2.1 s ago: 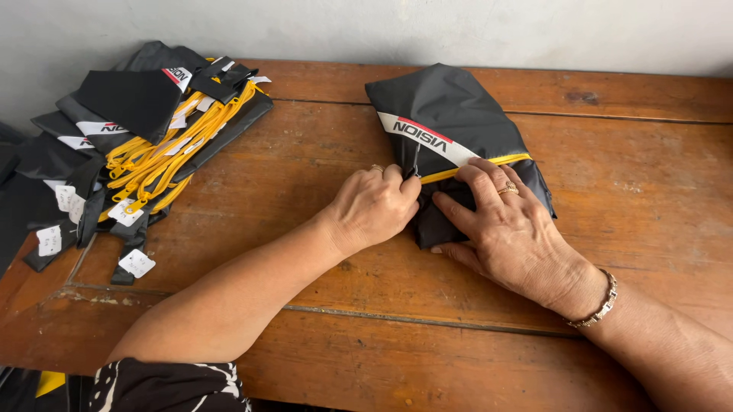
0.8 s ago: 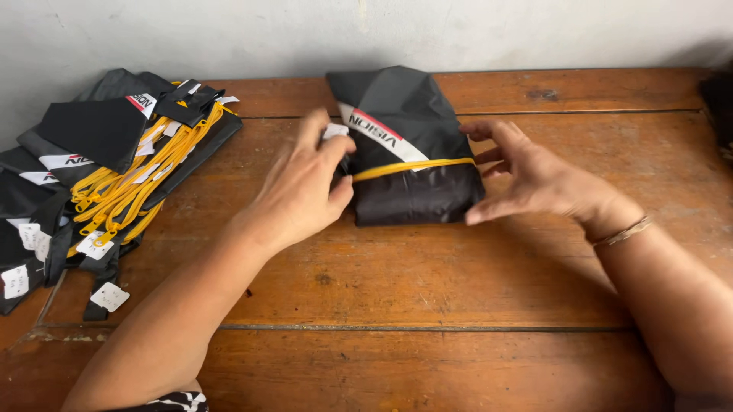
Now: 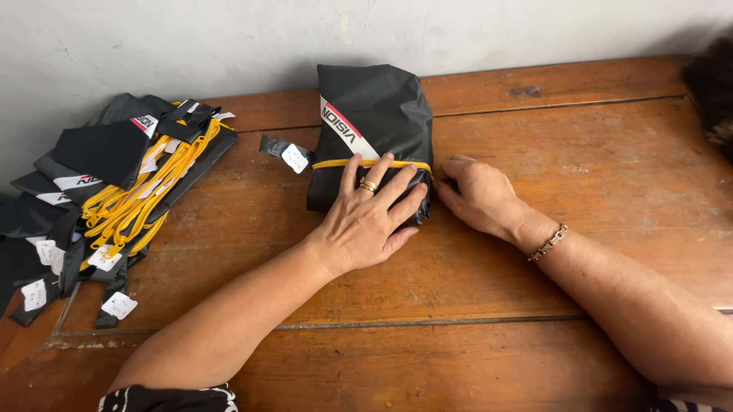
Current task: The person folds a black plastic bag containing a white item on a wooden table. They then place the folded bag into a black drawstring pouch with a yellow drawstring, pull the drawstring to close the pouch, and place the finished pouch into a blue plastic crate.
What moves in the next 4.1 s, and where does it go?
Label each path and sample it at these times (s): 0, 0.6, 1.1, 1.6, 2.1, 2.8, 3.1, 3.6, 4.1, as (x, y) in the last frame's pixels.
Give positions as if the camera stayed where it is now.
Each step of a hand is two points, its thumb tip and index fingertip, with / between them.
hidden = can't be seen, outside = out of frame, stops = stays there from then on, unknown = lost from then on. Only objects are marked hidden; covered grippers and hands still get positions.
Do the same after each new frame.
black VISION pouch with yellow zipper: (373, 119) (385, 130) (378, 123) (391, 122) (389, 142) (388, 151) (389, 153) (380, 146) (376, 171)
folded black plastic bag: (366, 192) (363, 196) (389, 189) (410, 180) (411, 195) hidden hidden hidden hidden
left hand: (414, 230)/(422, 190) (419, 222)/(414, 192) (373, 222)/(339, 124) (382, 196)/(365, 156) (393, 219)/(375, 184) (401, 236)/(401, 224) (391, 237)/(387, 219) (385, 201)/(381, 197) (406, 231)/(398, 228)
right hand: (438, 189)/(441, 188) (444, 204)/(446, 207) (412, 214)/(411, 150) (435, 184)/(440, 148) (453, 180)/(473, 157) (418, 198)/(426, 162) (445, 198)/(436, 126) (434, 194)/(441, 148) (417, 231)/(415, 202)

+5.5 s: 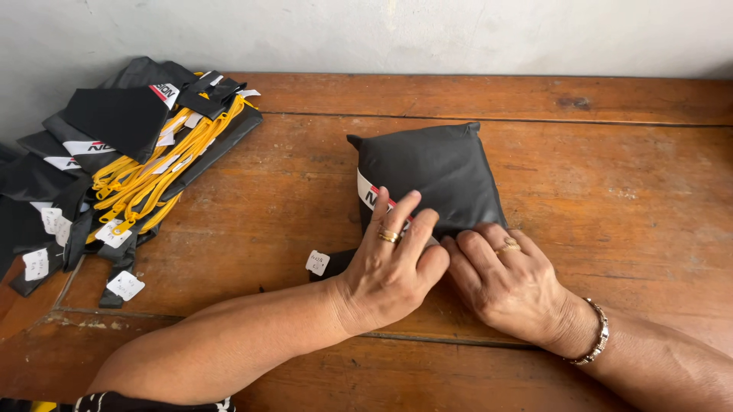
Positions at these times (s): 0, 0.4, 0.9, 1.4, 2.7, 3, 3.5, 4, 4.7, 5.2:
black VISION pouch with yellow zipper: (431, 185) (436, 181) (465, 171) (451, 170) (433, 195) (430, 189) (458, 196) (439, 371) outside outside
left hand: (426, 239)/(424, 257) (419, 240)/(420, 208) (413, 234)/(393, 222) (394, 237)/(386, 244) (437, 260)/(463, 203) (435, 246)/(479, 200) (479, 306)/(444, 199) outside/(436, 319) outside/(361, 403) outside/(333, 380)
right hand: (454, 254)/(448, 245) (435, 244)/(422, 206) (429, 229)/(415, 179) (423, 206)/(408, 183) (468, 271)/(469, 219) (499, 225)/(511, 233) (485, 208)/(538, 167) outside/(395, 319) outside/(386, 411) outside

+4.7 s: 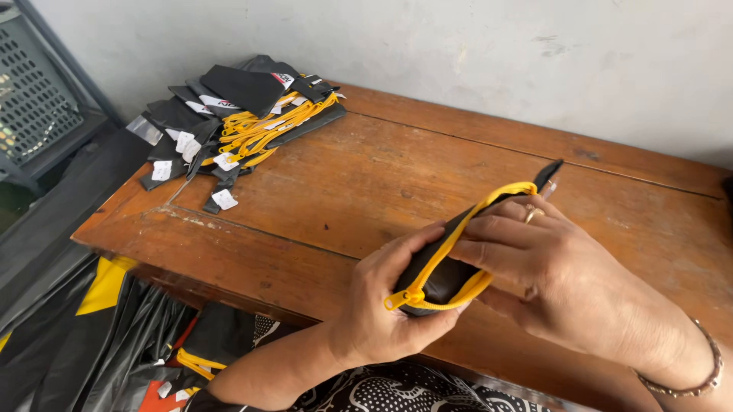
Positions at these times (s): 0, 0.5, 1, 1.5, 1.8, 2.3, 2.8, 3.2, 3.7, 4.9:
black VISION pouch with yellow zipper: (458, 252) (445, 239) (463, 249) (457, 252) (442, 246) (432, 242) (445, 246) (463, 257) (449, 260) (465, 236)
folded black plastic bag: (449, 279) (439, 246) (462, 262) (446, 262) (421, 278) hidden hidden hidden hidden hidden
left hand: (462, 298)/(445, 229) (448, 287)/(426, 219) (464, 295)/(451, 238) (434, 289)/(441, 239) (443, 296)/(421, 228) (410, 251)/(415, 224) (407, 252)/(421, 238) (419, 267)/(436, 251) (412, 254)/(426, 243) (391, 290)/(414, 249)
right hand: (470, 286)/(454, 248) (480, 272)/(471, 248) (493, 281)/(490, 280) (474, 270)/(471, 262) (445, 291)/(426, 266) (416, 259)/(406, 264) (494, 232)/(485, 235) (489, 234)/(482, 217) (496, 241)/(495, 234) (365, 312)/(372, 258)

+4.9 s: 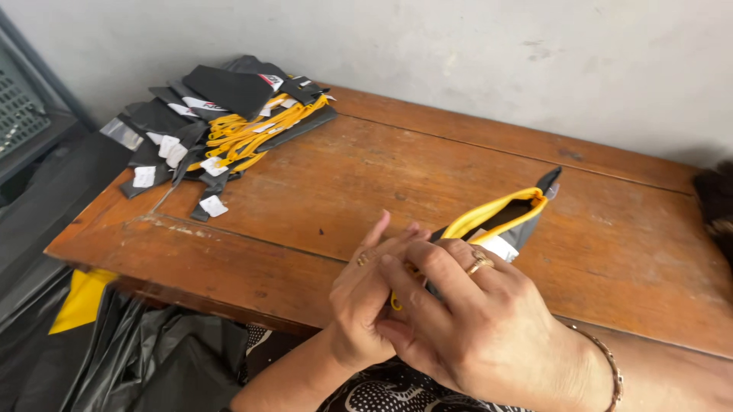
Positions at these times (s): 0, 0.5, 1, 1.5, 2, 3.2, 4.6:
black VISION pouch with yellow zipper: (481, 238) (506, 228) (478, 257) (433, 237) (457, 273) (430, 246) (476, 242)
left hand: (409, 296)/(425, 252) (401, 270)/(403, 283) (407, 265)/(415, 244) (401, 218)/(346, 177) (446, 247)/(429, 202) (450, 319)/(453, 233) (432, 291)/(430, 268)
right hand: (383, 319)/(386, 263) (409, 259)/(415, 272) (438, 224)/(463, 239) (491, 193)/(492, 163) (484, 242)/(511, 189) (422, 246)/(429, 183) (578, 305)/(533, 270)

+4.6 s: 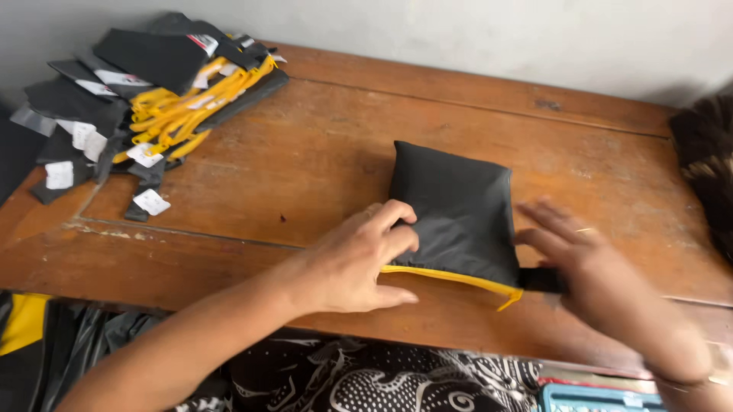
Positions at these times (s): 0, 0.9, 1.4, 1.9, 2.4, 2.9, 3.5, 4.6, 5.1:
black VISION pouch with yellow zipper: (451, 220) (455, 218) (447, 217) (444, 215) (447, 219) (485, 165) (482, 239) (456, 209) (532, 244)
left hand: (407, 278)/(404, 253) (462, 248)/(448, 165) (460, 254)/(455, 162) (448, 259)/(453, 165) (427, 161)/(376, 167) (425, 183)/(433, 141) (494, 243)/(492, 180) (425, 211)/(400, 196) (516, 269)/(499, 244)
right hand: (560, 273)/(514, 241) (485, 109)/(503, 63) (431, 184)/(447, 135) (418, 225)/(437, 161) (483, 168)/(507, 169) (541, 199)/(550, 159) (497, 310)/(515, 225) (494, 203)/(476, 190) unknown

